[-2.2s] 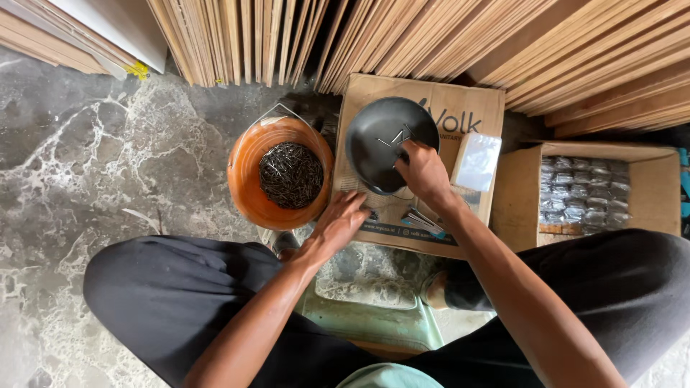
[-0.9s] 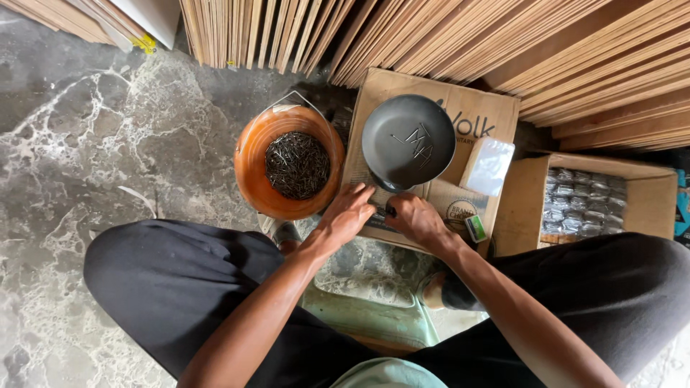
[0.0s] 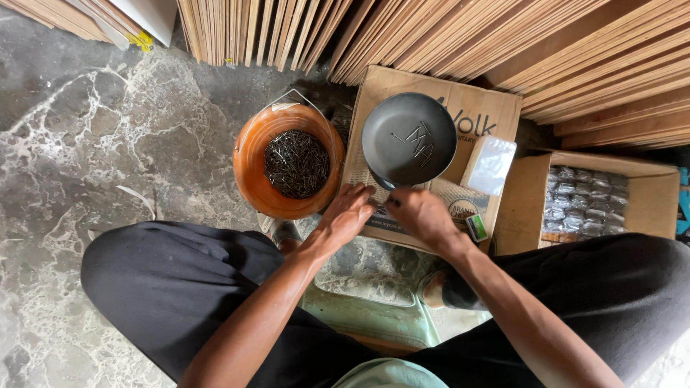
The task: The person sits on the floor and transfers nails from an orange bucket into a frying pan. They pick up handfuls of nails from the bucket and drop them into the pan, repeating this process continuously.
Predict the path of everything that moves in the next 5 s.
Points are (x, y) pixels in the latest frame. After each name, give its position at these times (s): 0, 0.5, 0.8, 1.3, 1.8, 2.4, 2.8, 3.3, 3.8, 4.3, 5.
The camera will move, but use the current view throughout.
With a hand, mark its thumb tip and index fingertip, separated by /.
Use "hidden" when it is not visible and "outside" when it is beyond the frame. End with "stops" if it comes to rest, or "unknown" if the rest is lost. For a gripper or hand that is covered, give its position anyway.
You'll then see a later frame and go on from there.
left hand: (371, 209)/(371, 216) (373, 211)/(373, 213) (374, 211)/(374, 218) (371, 212)/(371, 218) (368, 212)/(366, 220) (364, 213)/(364, 220) (365, 213)/(366, 218) (362, 215)/(366, 216) (365, 210)/(369, 215) (357, 209)/(367, 213) (367, 205)/(361, 210)
right hand: (386, 208)/(392, 210) (423, 161)/(421, 149) (413, 161)/(422, 152) (417, 153)/(424, 144) (390, 216)/(387, 209) (387, 217)/(385, 210) (384, 219)/(384, 211) (381, 223)/(383, 215) (399, 203)/(401, 201) (418, 160)/(423, 134) (394, 216)/(389, 207)

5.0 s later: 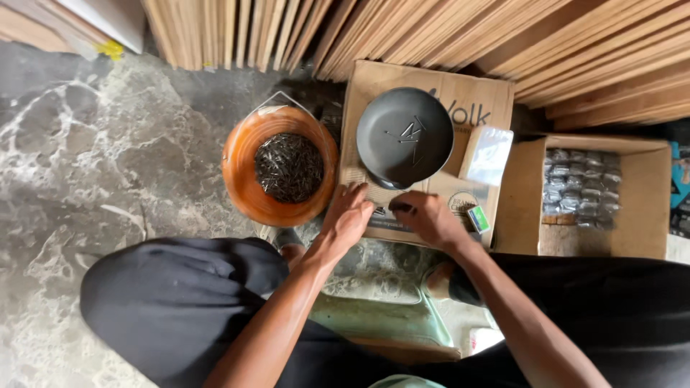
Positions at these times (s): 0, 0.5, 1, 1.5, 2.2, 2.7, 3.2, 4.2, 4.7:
left hand: (366, 206)/(360, 211) (364, 208)/(366, 213) (367, 211)/(366, 215) (369, 208)/(372, 208) (365, 211)/(365, 215) (367, 215)/(368, 223) (360, 216)/(366, 206) (369, 213)/(368, 217) (368, 212)/(365, 218)
right hand: (397, 217)/(390, 208) (381, 215)/(378, 213) (382, 215)/(380, 213) (371, 222)/(378, 214) (385, 214)/(384, 211) (412, 179)/(414, 176) (408, 145)/(414, 136) (386, 214)/(393, 210) (390, 215)/(380, 206)

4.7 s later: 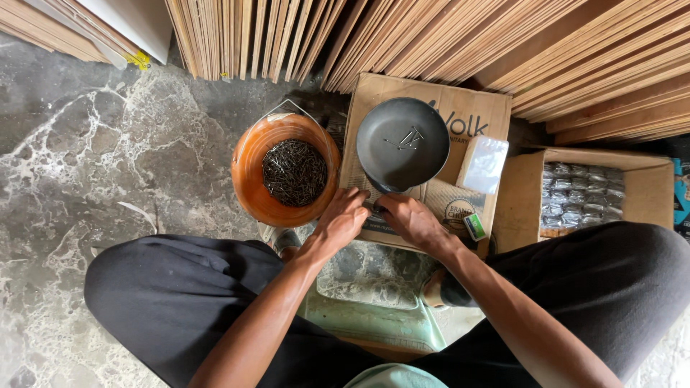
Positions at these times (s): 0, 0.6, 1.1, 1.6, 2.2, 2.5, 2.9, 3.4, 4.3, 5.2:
bunch of loose steel nails: (411, 139) (411, 139) (408, 134) (413, 144) (385, 211) (382, 212) (380, 212) (380, 213) hidden hidden
left hand: (365, 213)/(363, 220) (366, 212)/(365, 218) (372, 213)/(372, 208) (369, 211)/(363, 215) (364, 215)/(360, 219) (359, 218)/(357, 220) (360, 217)/(361, 220) (362, 215)/(360, 219) (354, 212)/(368, 216) (366, 216)/(367, 222)
right hand: (386, 216)/(376, 207) (384, 214)/(379, 212) (419, 144)/(411, 135) (414, 155)/(422, 147) (381, 215)/(382, 203) (385, 215)/(386, 211) (386, 217)/(384, 212) (383, 219)/(385, 217) (416, 144)/(421, 135) (388, 213)/(386, 210)

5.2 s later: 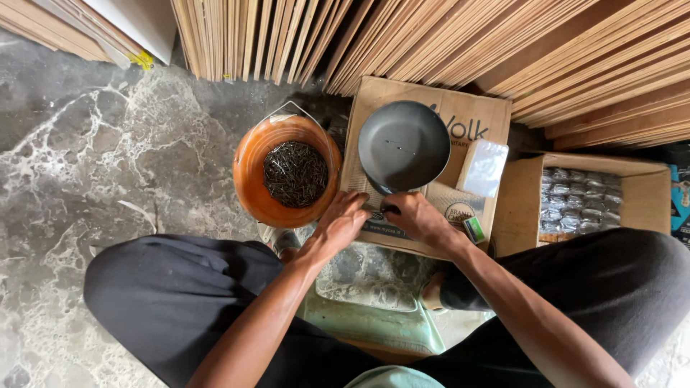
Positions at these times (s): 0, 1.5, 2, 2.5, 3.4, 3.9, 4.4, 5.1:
right hand: (388, 215)/(385, 211) (396, 190)/(395, 186) (404, 162)/(405, 148) (380, 217)/(383, 212) (386, 204)/(390, 201) (405, 171)/(415, 169) (379, 221)/(380, 215) (384, 221)/(377, 211)

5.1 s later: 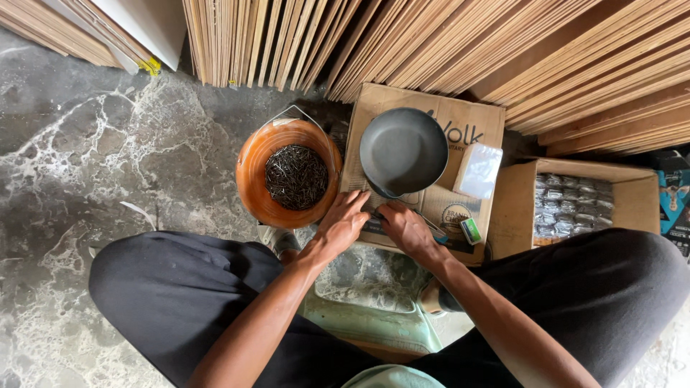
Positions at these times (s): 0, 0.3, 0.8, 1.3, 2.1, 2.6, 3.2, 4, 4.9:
small clear packet of nails: (374, 217) (374, 217) (379, 222) (386, 226) (387, 231) (387, 228) (394, 228) (395, 226) (397, 217)
left hand: (360, 219)/(361, 224) (363, 218)/(364, 220) (365, 223)/(368, 223) (383, 228)/(378, 221) (370, 237)/(367, 230) (377, 234)/(374, 230) (386, 228)/(385, 216) (391, 232)/(396, 213) (403, 217)/(400, 221)
right hand: (383, 223)/(376, 212) (388, 228)/(386, 218) (386, 228)/(384, 224) (394, 230)/(402, 217) (392, 232)/(402, 242) (390, 231)/(400, 241) (417, 231)/(425, 235) (511, 247)/(521, 251) (405, 229)/(408, 236)

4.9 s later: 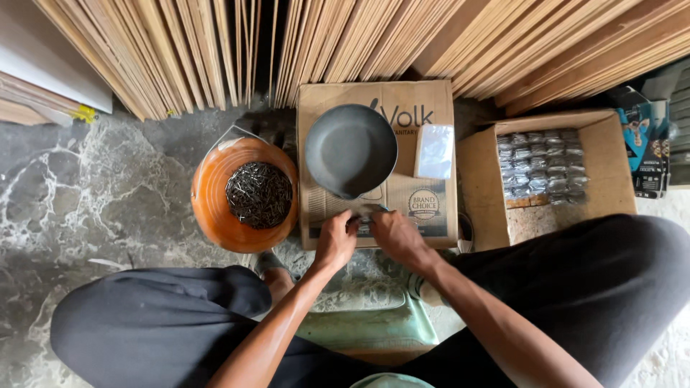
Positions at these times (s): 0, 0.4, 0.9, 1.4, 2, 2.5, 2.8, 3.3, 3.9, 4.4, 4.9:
small clear packet of nails: (360, 221) (357, 226) (358, 222) (355, 225) (364, 231) (369, 232) (370, 235) (362, 234) (359, 232) (357, 232) (352, 227)
left hand: (363, 222)/(362, 226) (356, 226)/(353, 222) (353, 225)/(348, 221) (362, 241)/(359, 223) (359, 243)/(361, 233) (362, 246)/(364, 241) (364, 254)/(366, 236) (367, 243)/(366, 238) (347, 237)/(353, 221) (346, 235)/(352, 230) (351, 235)/(354, 227)
right hand: (369, 232)/(375, 238) (363, 228)/(371, 223) (367, 222)/(371, 213) (366, 218)/(365, 212) (361, 238)/(360, 223) (365, 236)/(364, 228) (364, 239)/(364, 232) (367, 237)/(363, 228) (359, 238)/(358, 228) (366, 231)/(361, 227) (356, 235)/(361, 226)

